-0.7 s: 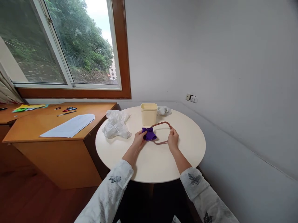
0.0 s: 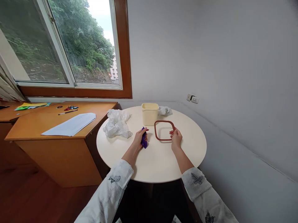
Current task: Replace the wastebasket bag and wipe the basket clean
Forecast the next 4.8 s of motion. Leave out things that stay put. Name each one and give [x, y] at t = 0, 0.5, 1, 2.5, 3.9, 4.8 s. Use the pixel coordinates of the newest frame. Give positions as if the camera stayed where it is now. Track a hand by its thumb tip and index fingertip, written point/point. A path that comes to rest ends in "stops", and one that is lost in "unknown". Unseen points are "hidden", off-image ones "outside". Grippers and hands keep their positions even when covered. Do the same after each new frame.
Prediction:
brown wastebasket rim ring: [164, 131] [161, 132] [154, 132] [175, 126] [173, 127] [171, 127]
left hand: [147, 128]/[148, 130] [151, 131]/[147, 135] [144, 128]/[142, 132] [142, 125]/[143, 128] stops
right hand: [176, 130]/[173, 127] [173, 129]/[170, 127] [164, 131]/[164, 133] [178, 130]/[178, 131] [173, 133]/[175, 132] [174, 133]/[175, 131]

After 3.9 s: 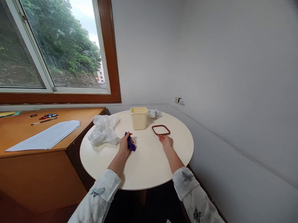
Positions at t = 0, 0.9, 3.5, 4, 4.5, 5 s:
purple cloth: [131, 143] [131, 143] [172, 129] stops
translucent white plastic bag: [104, 131] [104, 131] [104, 131] [105, 131] [112, 131] [117, 134]
left hand: [130, 132]/[131, 134] [130, 131]/[132, 134] [131, 136]/[129, 135] [106, 141]/[103, 131] [118, 143]/[118, 137] [134, 149]/[137, 144]
right hand: [162, 136]/[164, 135] [163, 136]/[164, 134] [177, 130]/[177, 129] [177, 130]/[176, 129] [141, 137]/[140, 131] [136, 150]/[132, 143]

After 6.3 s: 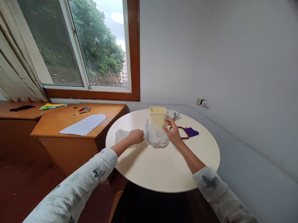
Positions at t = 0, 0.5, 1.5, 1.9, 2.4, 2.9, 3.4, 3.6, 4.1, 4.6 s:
translucent white plastic bag: [150, 135] [149, 137] [150, 124] [155, 110] [162, 94] [170, 90] [169, 94] [166, 94] [161, 93] [161, 91]
left hand: [144, 139]/[143, 138] [137, 137]/[140, 136] [137, 128]/[137, 128] [138, 115]/[141, 116] [145, 102]/[145, 102] [157, 100]/[158, 98] [156, 104]/[156, 104] [155, 103]/[155, 103] [160, 98]/[158, 96] [157, 94]/[156, 96]
right hand: [163, 126]/[165, 120] [167, 136]/[164, 138] [166, 128]/[163, 130] [177, 114]/[176, 115] [182, 95]/[181, 96] [189, 87]/[190, 89] [182, 91]/[181, 94] [177, 92]/[176, 94] [166, 96]/[166, 97] [164, 87]/[162, 88]

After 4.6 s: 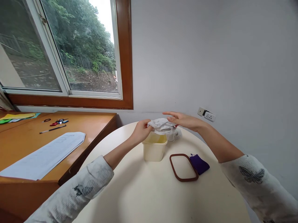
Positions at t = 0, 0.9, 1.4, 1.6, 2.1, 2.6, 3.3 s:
translucent white plastic bag: [162, 126] [159, 124] [158, 132] [157, 142] [154, 144] [153, 136] [156, 146]
left hand: [155, 125]/[153, 129] [146, 120]/[141, 126] [143, 130]/[146, 132] [144, 131]/[148, 126] [155, 121]/[154, 124] [133, 120]/[134, 120] [135, 146]/[136, 135]
right hand: [167, 118]/[163, 114] [180, 110]/[181, 112] [178, 113]/[178, 114] [174, 114]/[173, 114] [160, 125]/[168, 102] [175, 126]/[172, 125] [179, 125]/[178, 125]

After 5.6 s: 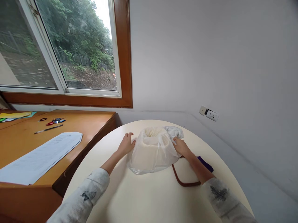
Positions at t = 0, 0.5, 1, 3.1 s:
translucent white plastic bag: [153, 151] [154, 153] [152, 154] [151, 162]
small pale yellow wastebasket: [154, 146] [154, 146] [154, 148] [153, 154]
left hand: [136, 141]/[135, 135] [148, 149]/[142, 127] [153, 154]/[144, 129] [150, 159]/[150, 142]
right hand: [172, 144]/[171, 142] [171, 148]/[170, 133] [159, 155]/[160, 139] unknown

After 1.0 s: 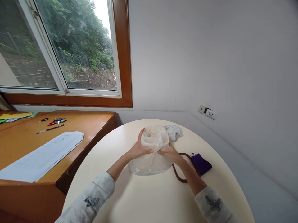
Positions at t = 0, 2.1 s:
translucent white plastic bag: [152, 151] [151, 157]
left hand: [153, 151]/[144, 127] [150, 155]/[150, 139]

